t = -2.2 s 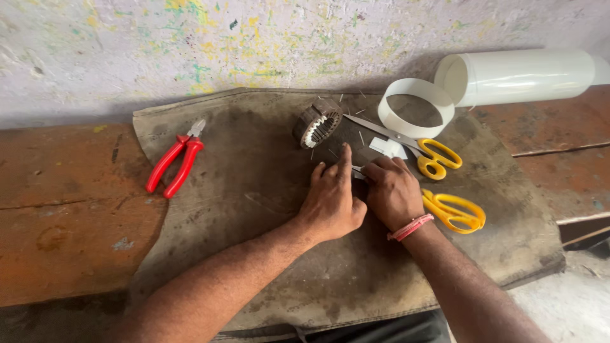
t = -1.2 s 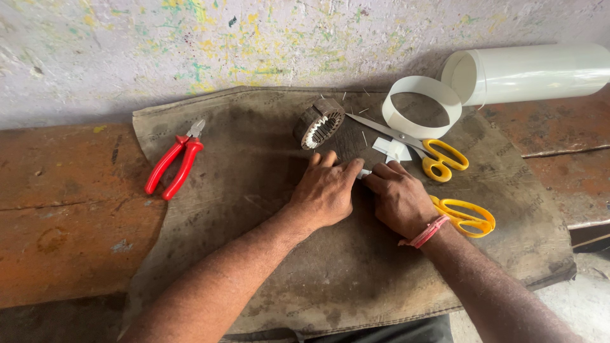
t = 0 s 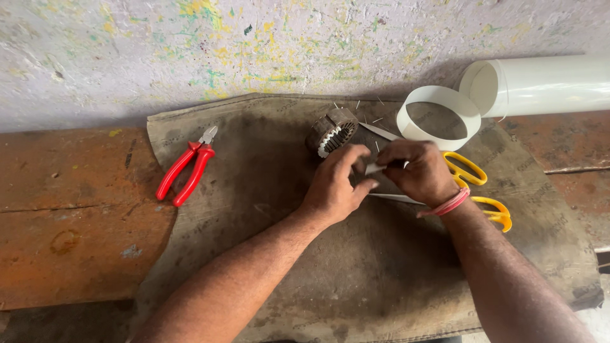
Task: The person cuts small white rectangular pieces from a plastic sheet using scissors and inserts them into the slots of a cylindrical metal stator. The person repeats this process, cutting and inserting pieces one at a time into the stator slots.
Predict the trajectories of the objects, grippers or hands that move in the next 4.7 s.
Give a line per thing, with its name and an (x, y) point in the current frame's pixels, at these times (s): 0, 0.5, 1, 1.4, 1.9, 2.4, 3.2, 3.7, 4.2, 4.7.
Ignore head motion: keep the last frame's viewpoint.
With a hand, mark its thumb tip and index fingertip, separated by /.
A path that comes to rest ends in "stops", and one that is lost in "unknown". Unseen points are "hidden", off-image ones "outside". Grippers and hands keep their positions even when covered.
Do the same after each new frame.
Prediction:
small white plastic piece: (374, 169) (365, 168) (359, 172) (362, 174) (359, 169) (369, 163) (349, 135) (345, 143) (343, 147) (348, 145)
left hand: (374, 183)/(366, 154) (356, 173)/(355, 170) (347, 171)/(352, 168) (352, 175)/(354, 172) (355, 168)/(354, 167) (353, 108)/(337, 101) (324, 93)/(323, 102) (333, 96)/(333, 103) (340, 98)/(339, 106) (340, 99)/(339, 106)
right hand: (381, 170)/(378, 162) (377, 172)/(370, 165) (357, 187)/(356, 162) (361, 185)/(360, 165) (365, 179)/(362, 167) (367, 172)/(370, 159) (349, 141)/(357, 134) (346, 146)/(349, 145) (345, 148)/(348, 143) (347, 152)/(349, 142)

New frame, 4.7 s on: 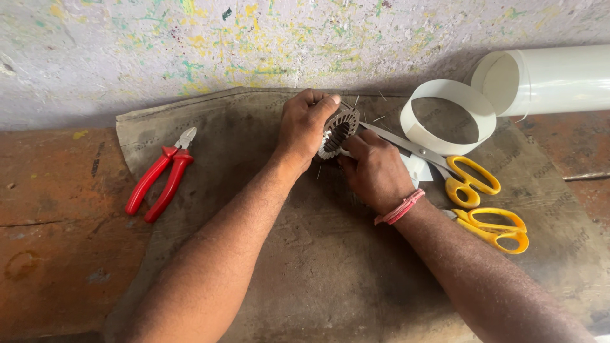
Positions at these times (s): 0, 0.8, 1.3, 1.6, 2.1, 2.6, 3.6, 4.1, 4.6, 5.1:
left hand: (335, 99)/(334, 106) (336, 102)/(336, 110) (339, 102)/(335, 116) (339, 103)/(336, 115) (341, 103)/(339, 110) (341, 104)/(339, 111) (344, 107)/(328, 115) (344, 105)/(331, 124) (345, 108)/(336, 126) (348, 107)/(337, 136)
right hand: (342, 160)/(345, 149) (333, 168)/(346, 153) (345, 157)/(359, 145) (344, 156)/(354, 142) (342, 160)/(347, 156) (345, 158)/(345, 150) (354, 147)/(363, 104) (346, 153)/(355, 105) (346, 155)/(356, 105) (344, 155)/(360, 107)

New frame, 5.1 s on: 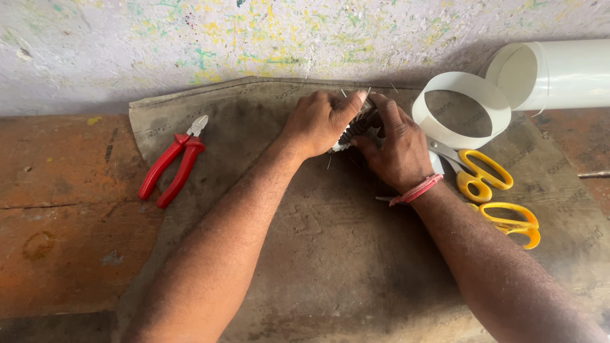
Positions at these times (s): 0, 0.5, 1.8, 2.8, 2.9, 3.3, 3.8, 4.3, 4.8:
left hand: (362, 95)/(349, 125) (361, 94)/(342, 113) (357, 88)/(333, 126) (363, 92)/(336, 127) (363, 93)/(334, 126) (365, 95)/(344, 124) (344, 129)/(347, 98) (347, 117)/(353, 91) (344, 143)/(330, 102)
right hand: (356, 144)/(374, 95) (370, 132)/(381, 92) (350, 149)/(352, 143) (362, 146)/(358, 141) (371, 137)/(370, 131) (349, 166)/(337, 140) (413, 109)/(413, 110) (400, 115)/(400, 113) (390, 121)/(393, 119)

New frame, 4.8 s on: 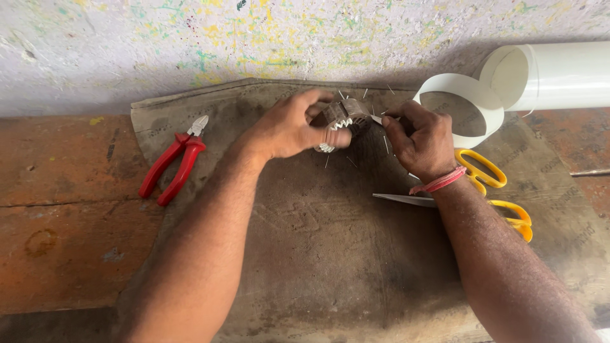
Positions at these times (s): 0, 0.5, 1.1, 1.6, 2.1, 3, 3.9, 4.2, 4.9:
yellow-handled scissors: (438, 203) (438, 203) (438, 203) (438, 203) (438, 203) (438, 203) (466, 215) (469, 216) (475, 216)
small white plastic piece: hidden hidden hidden (411, 153) (401, 150) (391, 152) (383, 195) stops
left hand: (341, 140)/(328, 100) (331, 155)/(323, 108) (329, 151)/(331, 100) (341, 152)/(329, 99) (322, 81)/(309, 68) (387, 157)/(386, 148) (377, 178)/(388, 151) (383, 181)/(395, 136) (373, 177)/(384, 158)
right hand: (387, 119)/(390, 117) (378, 132)/(377, 114) (417, 107)/(420, 100) (406, 164)/(407, 144) (403, 157)/(400, 139) (400, 156)/(399, 133) (391, 192)/(387, 174) stops

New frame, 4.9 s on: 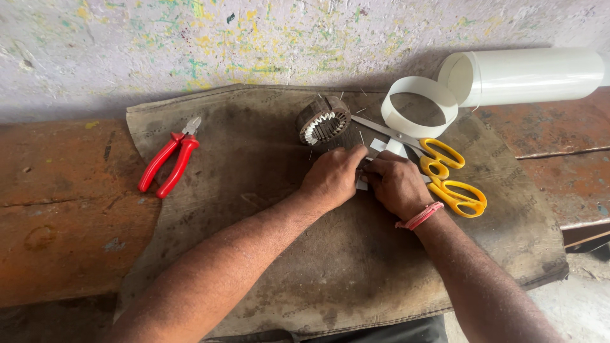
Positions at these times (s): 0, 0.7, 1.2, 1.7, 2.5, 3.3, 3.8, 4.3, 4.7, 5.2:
yellow-handled scissors: (434, 185) (434, 186) (436, 187) (433, 185) (433, 186) (434, 185) (456, 180) (456, 209) (450, 203) (445, 185)
left hand: (351, 169)/(360, 152) (352, 168)/(365, 156) (356, 173)/(364, 160) (353, 174)/(359, 154) (347, 179)/(352, 160) (337, 183)/(349, 178) (358, 191)/(351, 169) (342, 169)/(348, 148) (348, 203)/(359, 157) (347, 205)/(367, 159)
right hand: (366, 177)/(363, 168) (371, 181)/(362, 172) (374, 184)/(363, 174) (368, 183)/(363, 169) (361, 186)/(356, 178) (371, 188)/(365, 184) (403, 164)/(392, 150) (382, 184)/(393, 185) (374, 183)/(385, 183) (369, 182)/(371, 175)

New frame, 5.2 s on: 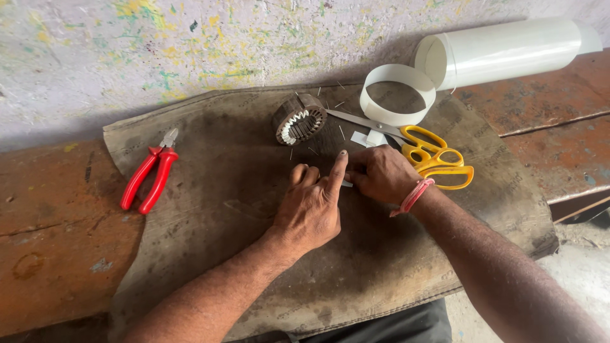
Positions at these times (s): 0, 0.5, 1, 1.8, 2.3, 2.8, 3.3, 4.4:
yellow-handled scissors: (419, 171) (417, 173) (414, 176) (410, 195) (410, 197) (413, 202) (413, 197) (411, 194)
left hand: (327, 200)/(339, 153) (326, 196)/(333, 150) (325, 194)/(333, 148) (317, 181)/(340, 137) (314, 180)/(337, 156) (314, 179)/(334, 163) (332, 178)/(338, 161) (285, 107)/(291, 99)
right hand: (347, 175)/(349, 168) (347, 172)/(348, 161) (344, 172)/(346, 164) (357, 192)/(343, 178) (357, 196)/(343, 179) (358, 202)/(343, 188) (358, 199)/(347, 190) (350, 190)/(350, 183)

